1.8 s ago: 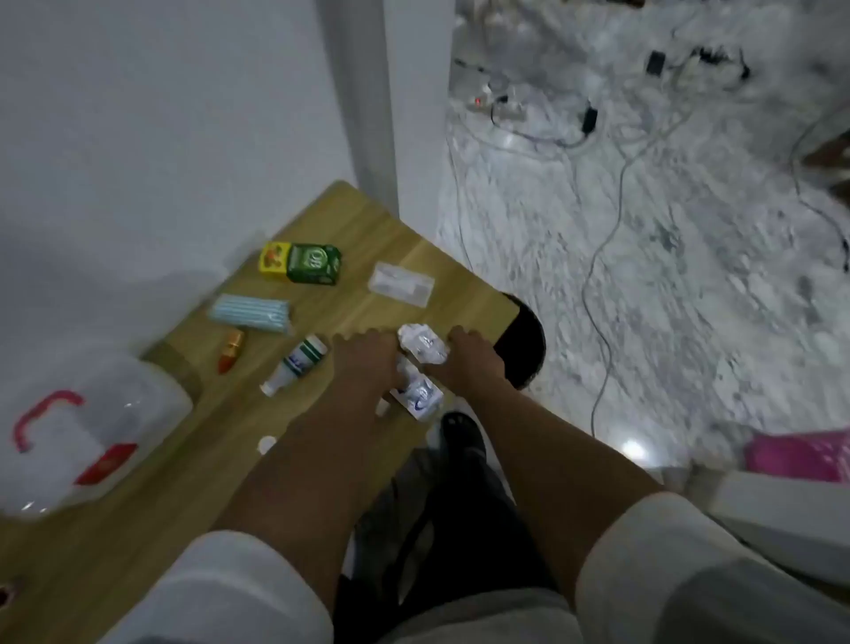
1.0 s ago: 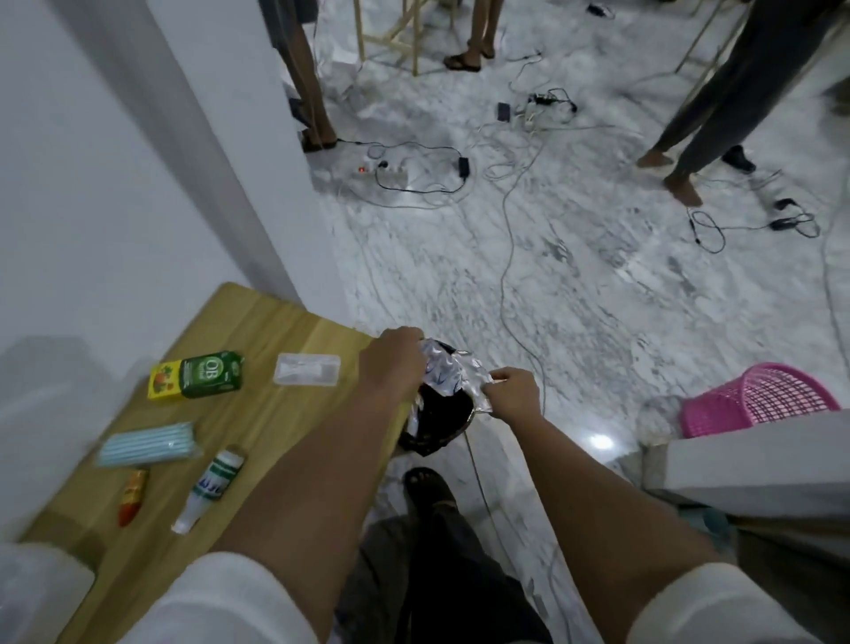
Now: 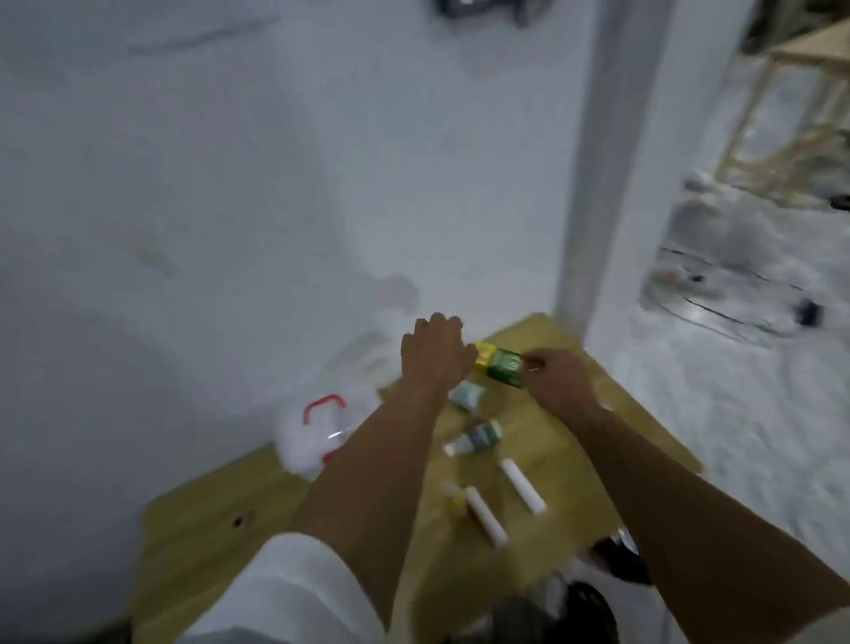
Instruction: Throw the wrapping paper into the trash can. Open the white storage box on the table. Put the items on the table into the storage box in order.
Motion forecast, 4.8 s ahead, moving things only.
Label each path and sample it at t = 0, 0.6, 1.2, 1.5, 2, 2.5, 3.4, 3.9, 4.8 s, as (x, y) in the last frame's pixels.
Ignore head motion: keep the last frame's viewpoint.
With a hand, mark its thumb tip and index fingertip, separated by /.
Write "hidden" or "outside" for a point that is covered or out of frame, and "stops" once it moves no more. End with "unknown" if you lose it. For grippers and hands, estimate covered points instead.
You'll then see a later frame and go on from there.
white storage box with red handle and latch: (323, 425) (341, 406) (351, 439) (356, 445) (372, 449) (367, 451) (365, 444) stops
green and yellow carton: (499, 364) (499, 364) (499, 364) (499, 364) (499, 364) (499, 364) (427, 386) (387, 501) (373, 538)
left hand: (471, 347)/(457, 329) (328, 448)/(302, 425) (343, 566)/(307, 506) (354, 564)/(275, 515) (347, 549)/(308, 510) (348, 547)/(307, 513) (357, 547)/(317, 497) (356, 549)/(309, 493) (355, 552)/(316, 500)
right hand: (523, 377)/(520, 368) (351, 477)/(344, 418) (377, 546)/(350, 501) (361, 544)/(347, 508) (306, 412)/(319, 383) (370, 418)/(378, 402) (455, 395)/(454, 367) (416, 461)/(397, 450) (434, 417)/(422, 405)

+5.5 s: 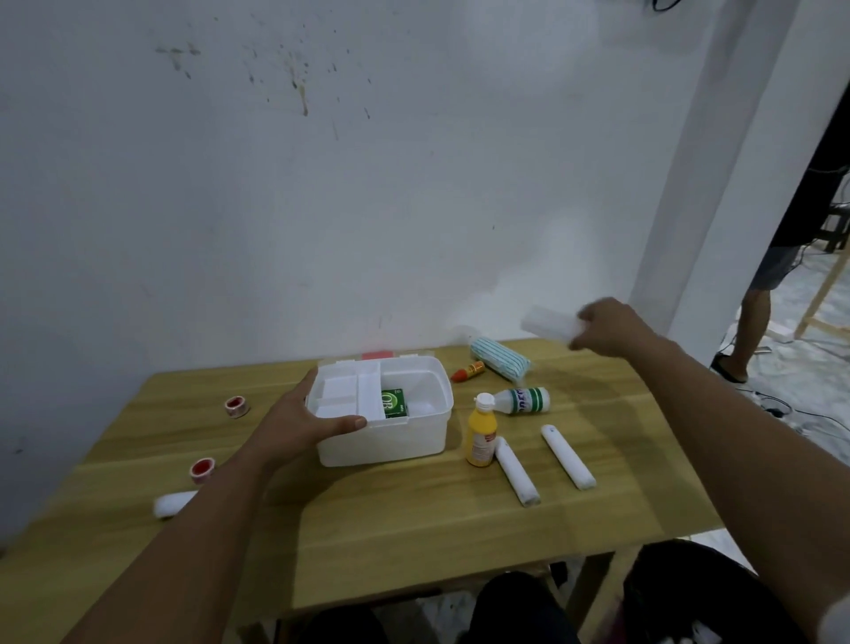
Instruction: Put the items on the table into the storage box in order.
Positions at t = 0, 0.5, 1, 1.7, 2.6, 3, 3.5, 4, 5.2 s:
clear flat plastic case: (554, 325) (398, 389) hidden hidden hidden hidden hidden hidden hidden
pack of light blue face masks: (499, 359) (499, 359) (499, 359) (490, 323) hidden hidden hidden hidden hidden
yellow bottle with white cap: (481, 432) (481, 432) (481, 432) (481, 432) (481, 432) (481, 436) (451, 334) (419, 386) (416, 379)
white bottle with green label: (522, 401) (522, 401) (522, 401) (522, 401) (522, 401) (522, 401) (522, 401) hidden (434, 353)
right hand: (571, 354)/(583, 328) (412, 406)/(408, 370) (413, 356)/(411, 346) (503, 344)/(514, 330) (399, 415)/(408, 402) (472, 415)/(481, 391) (454, 311)/(450, 297) (430, 363)/(415, 354) (428, 340)/(436, 328)

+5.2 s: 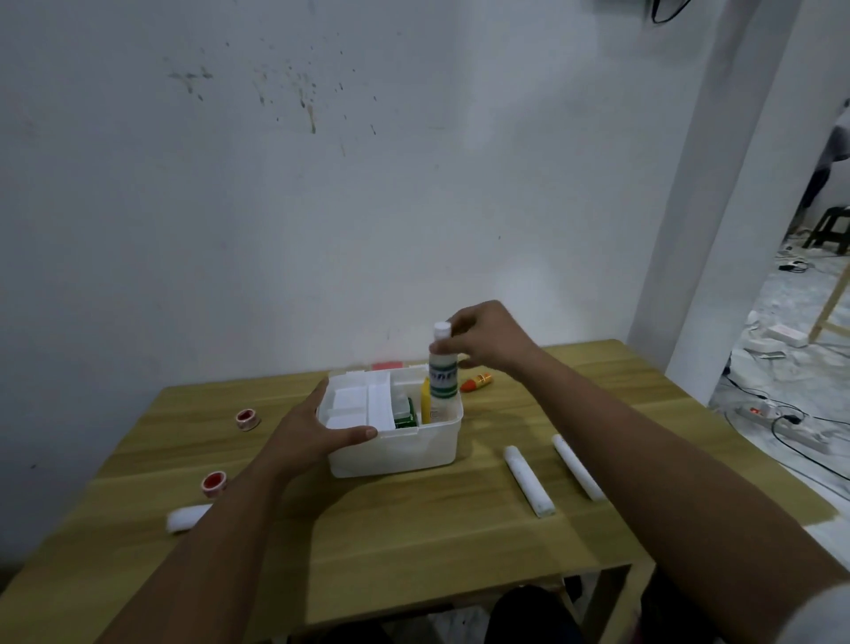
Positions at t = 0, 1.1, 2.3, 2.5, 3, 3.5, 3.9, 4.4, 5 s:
white bottle with green label: (442, 364) (432, 403) stops
small orange bottle with red cap: (477, 381) (470, 359) (426, 397) (418, 404) stops
pair of white gauze rolls: (552, 474) (552, 474) (552, 474) (552, 474) (553, 483) (477, 377) (442, 388) (433, 405) (446, 407)
left hand: (378, 428)/(353, 381) (376, 429)/(349, 377) (377, 430)/(350, 379) (374, 432)/(350, 377) (378, 435)/(352, 379) (377, 436)/(352, 380) (377, 436)/(351, 380) (375, 435)/(348, 380) (281, 418)/(259, 417)
right hand: (436, 350)/(444, 339) (470, 363)/(465, 365) (422, 406)/(419, 403) (414, 372)/(413, 364) (508, 472)/(550, 445) (455, 361)/(464, 330) (431, 371)/(447, 343) (433, 401)/(431, 380) (427, 427)/(455, 358)

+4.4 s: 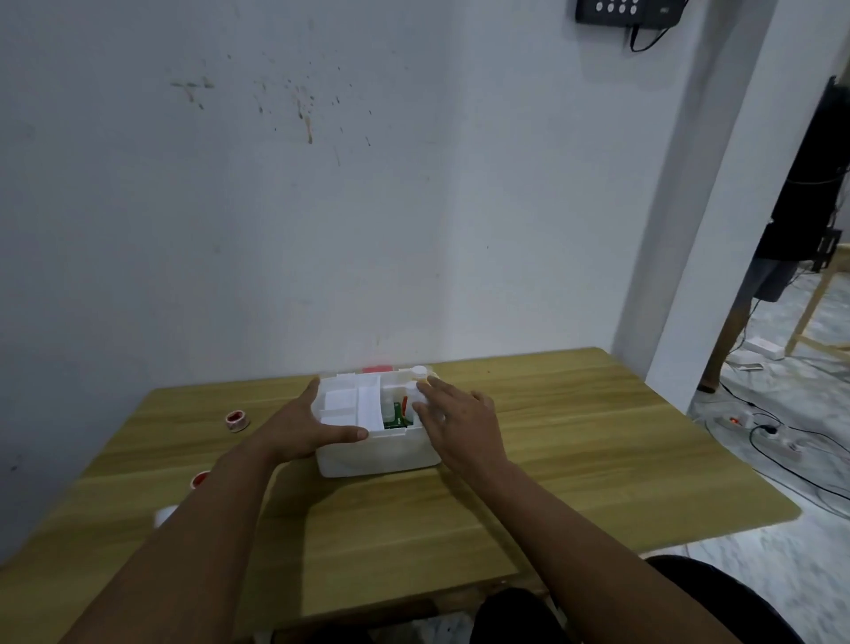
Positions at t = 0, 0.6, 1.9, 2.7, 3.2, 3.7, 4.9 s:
red and white tape roll: (236, 420) hidden (262, 379) (342, 412) stops
white gauze roll: (165, 515) (165, 515) (165, 515) (165, 515) (219, 509) (330, 388) (374, 423)
left hand: (365, 435)/(339, 382) (272, 419)/(249, 417) (277, 376)/(268, 378) (347, 421)/(332, 411) (250, 501)/(221, 511) (346, 377)/(328, 358) (325, 355)/(324, 382)
right hand: (421, 402)/(419, 383) (415, 428)/(443, 362) (413, 433)/(425, 370) (409, 434)/(426, 371) (409, 434)/(425, 372) (408, 435)/(427, 372) (421, 363)/(421, 379)

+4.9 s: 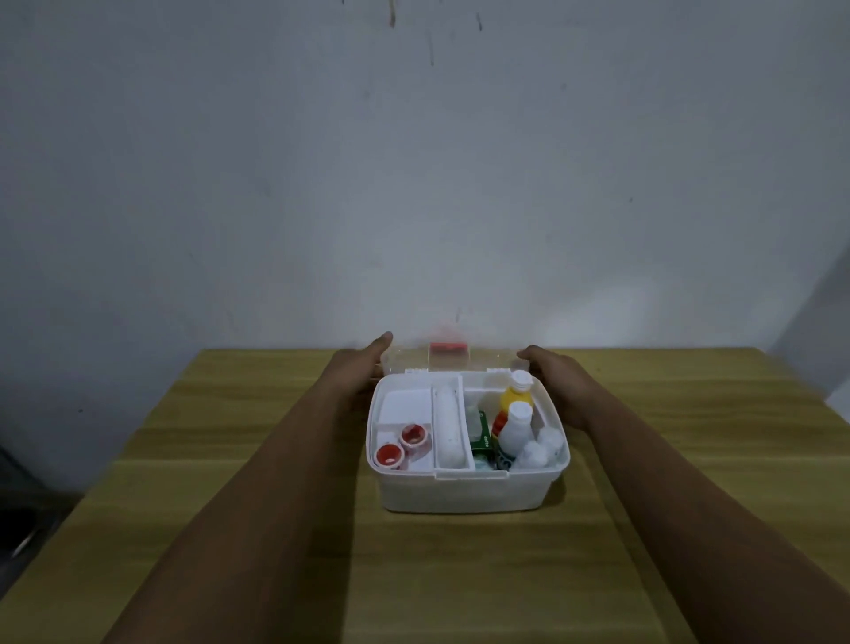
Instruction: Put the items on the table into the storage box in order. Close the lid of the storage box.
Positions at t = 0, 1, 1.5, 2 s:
white storage box with red handle and latch: (466, 441) (468, 471) (473, 470) (474, 411)
left hand: (394, 337)/(391, 369) (428, 443)/(408, 407) (462, 520)/(399, 394) (458, 450)/(422, 358)
right hand: (518, 358)/(515, 377) (504, 445)/(528, 396) (483, 518)/(533, 409) (486, 444)/(527, 359)

